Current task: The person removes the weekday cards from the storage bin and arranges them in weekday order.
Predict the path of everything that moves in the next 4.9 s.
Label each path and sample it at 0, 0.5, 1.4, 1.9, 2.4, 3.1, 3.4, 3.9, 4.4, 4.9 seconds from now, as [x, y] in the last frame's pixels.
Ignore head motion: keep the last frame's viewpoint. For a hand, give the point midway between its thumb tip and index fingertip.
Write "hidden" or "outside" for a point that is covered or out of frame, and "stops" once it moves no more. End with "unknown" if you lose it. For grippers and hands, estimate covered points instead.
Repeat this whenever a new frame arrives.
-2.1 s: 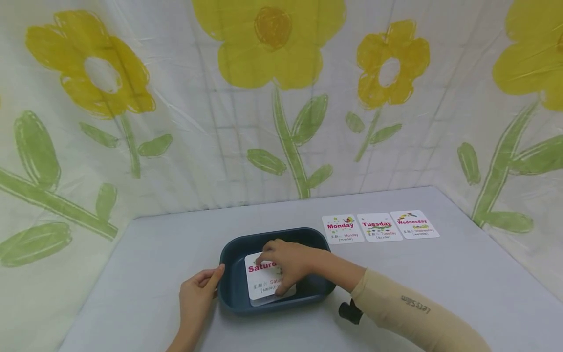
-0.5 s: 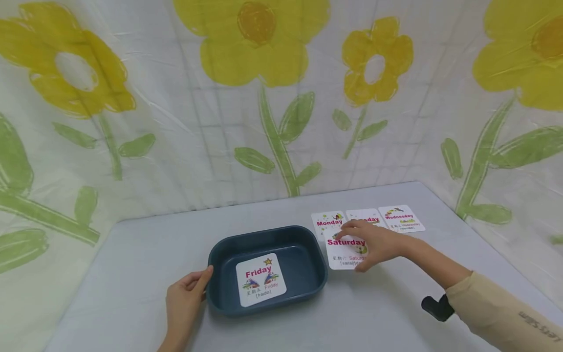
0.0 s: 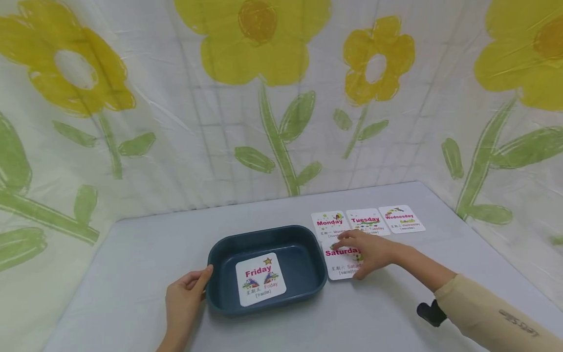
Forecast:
right hand: [340, 265] [338, 265] [339, 267] [339, 268] [353, 275] [323, 265] [292, 268] [261, 275] [252, 286] [252, 287]

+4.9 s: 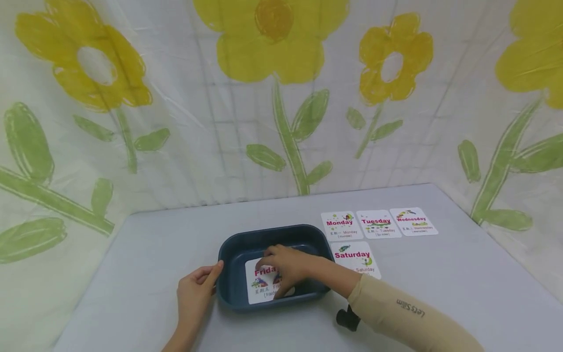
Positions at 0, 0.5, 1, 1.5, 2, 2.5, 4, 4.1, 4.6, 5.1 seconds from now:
Friday card: [270, 279] [269, 278] [268, 279] [267, 276] [275, 263] [307, 252] [399, 257] stops
right hand: [261, 285] [261, 285] [263, 287] [262, 282] [272, 270] [306, 260] [394, 264] stops

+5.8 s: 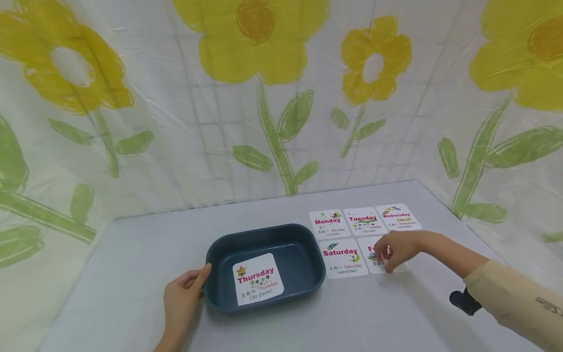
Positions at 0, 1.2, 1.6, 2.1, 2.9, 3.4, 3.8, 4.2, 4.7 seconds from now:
right hand: [380, 269] [291, 251] [269, 262] [253, 278] [249, 286] [249, 288] [251, 288] [250, 287] [250, 281]

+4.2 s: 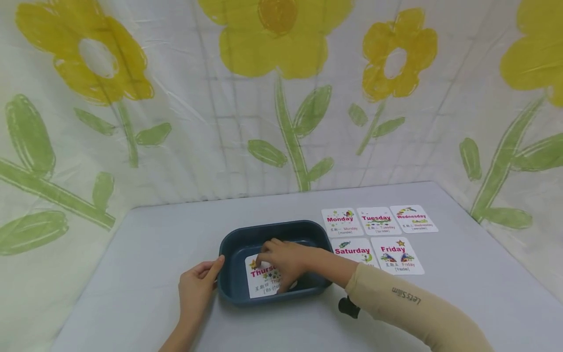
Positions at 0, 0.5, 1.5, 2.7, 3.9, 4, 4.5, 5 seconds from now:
Thursday card: [269, 274] [268, 269] [302, 246] [389, 247] [437, 254] stops
right hand: [262, 281] [261, 275] [297, 254] [381, 254] [426, 259] [425, 260] [425, 261] [419, 259]

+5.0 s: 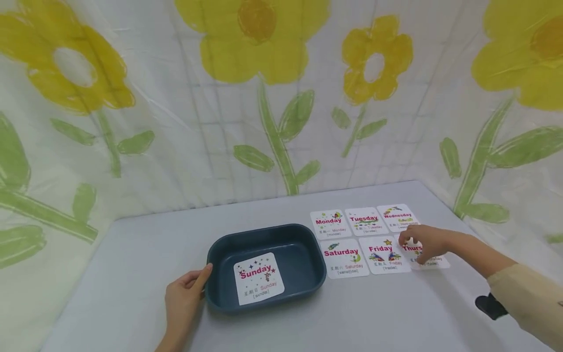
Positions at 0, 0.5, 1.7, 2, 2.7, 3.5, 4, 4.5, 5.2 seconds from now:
Sunday card: [259, 279] [259, 279] [259, 279] [259, 279] [259, 279] [259, 279] [256, 281] [252, 282] [246, 280]
right hand: [405, 257] [383, 255] [287, 251] [271, 261] [253, 281] [250, 283] [251, 287] [248, 289] [241, 288]

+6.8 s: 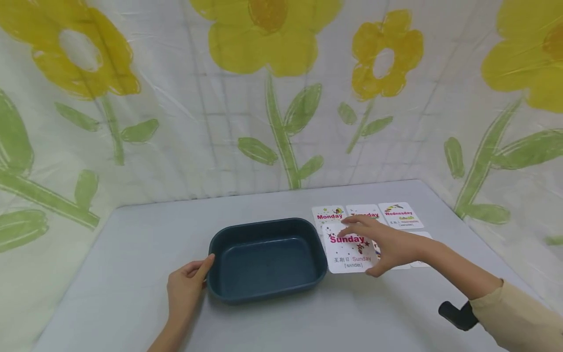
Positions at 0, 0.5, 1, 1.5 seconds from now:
Sunday card: [350, 247] [359, 283] [360, 297] [361, 298]
right hand: [348, 256] [357, 291] [358, 306] [357, 308]

